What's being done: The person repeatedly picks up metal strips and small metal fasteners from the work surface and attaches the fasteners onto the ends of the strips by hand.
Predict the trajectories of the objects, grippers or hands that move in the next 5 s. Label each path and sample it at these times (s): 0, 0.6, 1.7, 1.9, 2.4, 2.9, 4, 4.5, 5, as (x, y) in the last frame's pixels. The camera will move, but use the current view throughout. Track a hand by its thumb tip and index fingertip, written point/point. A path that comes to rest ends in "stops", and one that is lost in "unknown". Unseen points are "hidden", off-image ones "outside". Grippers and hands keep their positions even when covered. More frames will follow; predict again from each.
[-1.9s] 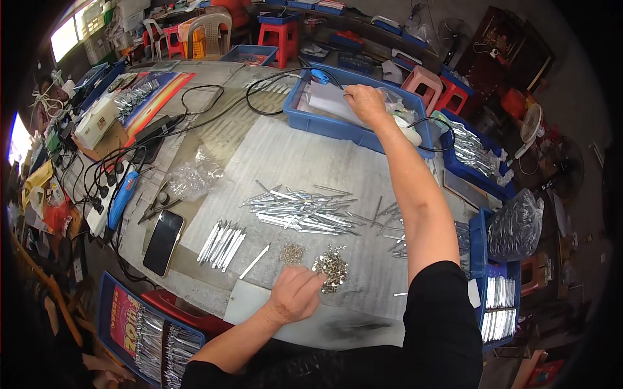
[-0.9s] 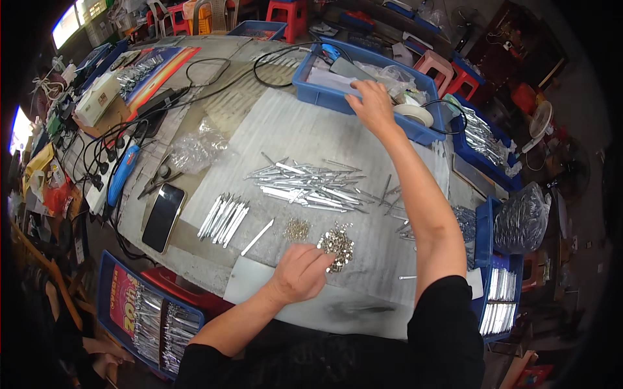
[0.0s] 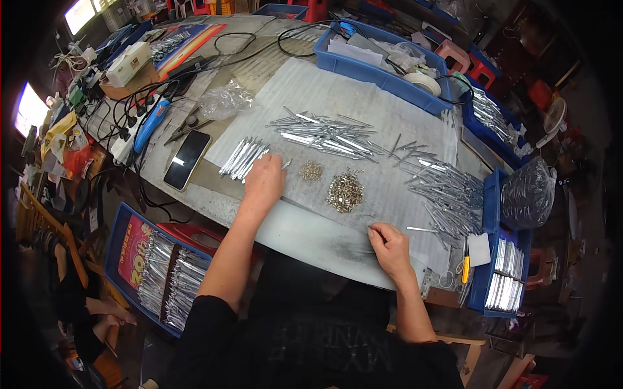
silver metal strip: (280, 169) (296, 176) hidden hidden hidden hidden hidden (310, 188) (324, 204)
left hand: (283, 170)/(278, 165) (302, 175)/(299, 175) unknown

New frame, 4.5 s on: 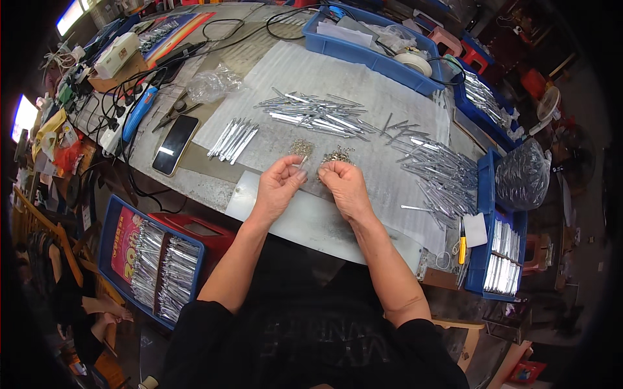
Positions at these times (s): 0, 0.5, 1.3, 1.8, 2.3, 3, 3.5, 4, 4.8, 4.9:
silver metal strip: (300, 166) (314, 182) (323, 190) (322, 193) (332, 198) (332, 200) (334, 202) (331, 199) (326, 195) (324, 195)
left hand: (303, 172)/(303, 159) (318, 192)/(317, 174) (322, 198)/(325, 181) (324, 197)/(329, 189) (331, 204)/(339, 200) (332, 207)/(339, 203) (332, 209)/(337, 203) unknown
right hand: (320, 170)/(318, 178) (325, 183)/(323, 189) (333, 193)/(331, 196) (342, 198)/(342, 198) (343, 199)/(344, 199) (341, 201)/(343, 200) (339, 202)/(340, 199) (344, 198)/(340, 201) (361, 189)/(359, 191) (368, 185)/(367, 183)

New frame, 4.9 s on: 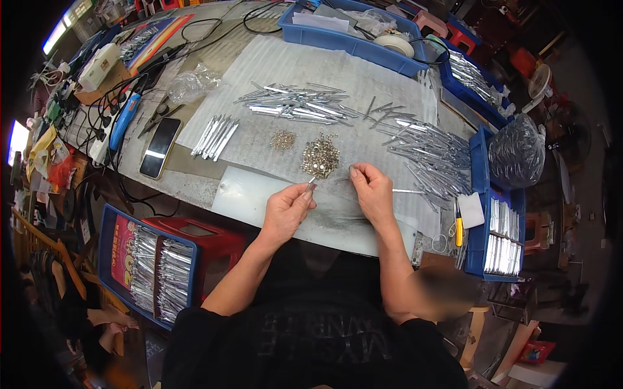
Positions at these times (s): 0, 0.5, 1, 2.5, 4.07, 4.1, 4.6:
silver metal strip: (310, 185) (308, 185) (309, 186) (326, 195) (329, 189) (329, 189) (322, 186)
left hand: (310, 193)/(317, 188) (309, 193)/(316, 187) (310, 194)/(316, 186) (322, 202)/(327, 189) (327, 193)/(331, 179) (326, 192)/(330, 179) (320, 190)/(324, 179)
right hand: (354, 171)/(353, 169) (341, 165)/(344, 166) (343, 164)/(344, 164) (334, 192)/(332, 191) (338, 182)/(335, 190) (339, 181)/(336, 189) (348, 164)/(350, 164)

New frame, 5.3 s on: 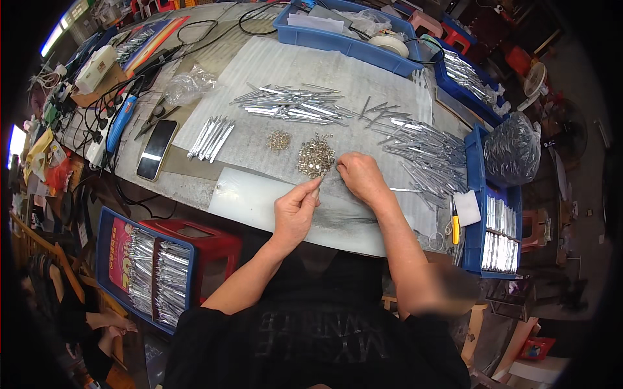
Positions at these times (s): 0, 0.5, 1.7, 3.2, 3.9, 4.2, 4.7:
silver metal strip: (318, 186) (316, 186) (325, 189) (329, 192) stops
small metal fastener: hidden (339, 166) (332, 181) (335, 179) stops
left hand: (316, 191)/(320, 179) (314, 191)/(319, 179) (324, 191)/(328, 178) (328, 194)/(332, 180) stops
right hand: (342, 165)/(343, 166) (342, 168)/(343, 168) (337, 179)/(327, 183) (343, 175)/(339, 178) (336, 185)/(339, 181) stops

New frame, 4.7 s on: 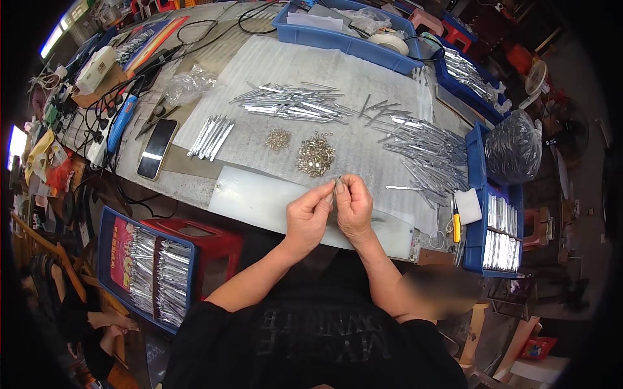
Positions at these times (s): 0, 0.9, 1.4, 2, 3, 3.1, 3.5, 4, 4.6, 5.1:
silver metal strip: (333, 192) (334, 192) (340, 197) (343, 200) (340, 200) (337, 200) (327, 214) (354, 216) (376, 218) (260, 140)
left hand: (329, 196)/(334, 183) (331, 196)/(336, 184) (334, 202)/(338, 189) (339, 206)/(344, 195) (333, 207)/(339, 197) (329, 207)/(336, 197) (313, 226)/(327, 214) (342, 226)/(350, 218) (360, 231)/(369, 222) (256, 148)/(262, 138)
right hand: (339, 183)/(339, 183) (341, 184)/(341, 185) (344, 190)/(344, 191) (350, 193)/(349, 195) (365, 199)/(363, 197) (369, 199)/(367, 196) (380, 202)/(378, 199) (391, 200)/(386, 198) (396, 199)/(390, 196) (397, 198)/(391, 198)

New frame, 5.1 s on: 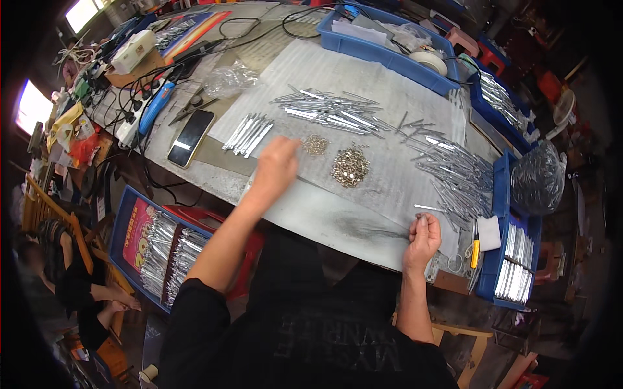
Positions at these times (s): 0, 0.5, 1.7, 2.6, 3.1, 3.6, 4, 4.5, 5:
silver metal strip: (297, 143) (255, 123) hidden hidden hidden hidden hidden hidden hidden
silver metal strip: hidden hidden (321, 115) (362, 216) (354, 218) (333, 192) stops
left hand: (292, 151)/(299, 142) (256, 127)/(258, 121) (323, 120)/(319, 116) (335, 220)/(335, 217) (347, 223)/(350, 216) (325, 200)/(326, 195) stops
right hand: (423, 217)/(418, 216) (424, 215)/(418, 214) (420, 216)/(414, 215) (390, 205)/(382, 202) (366, 211)/(360, 210) (362, 174)/(362, 168) (334, 152)/(331, 148) (339, 154)/(337, 151) (337, 154)/(339, 153)

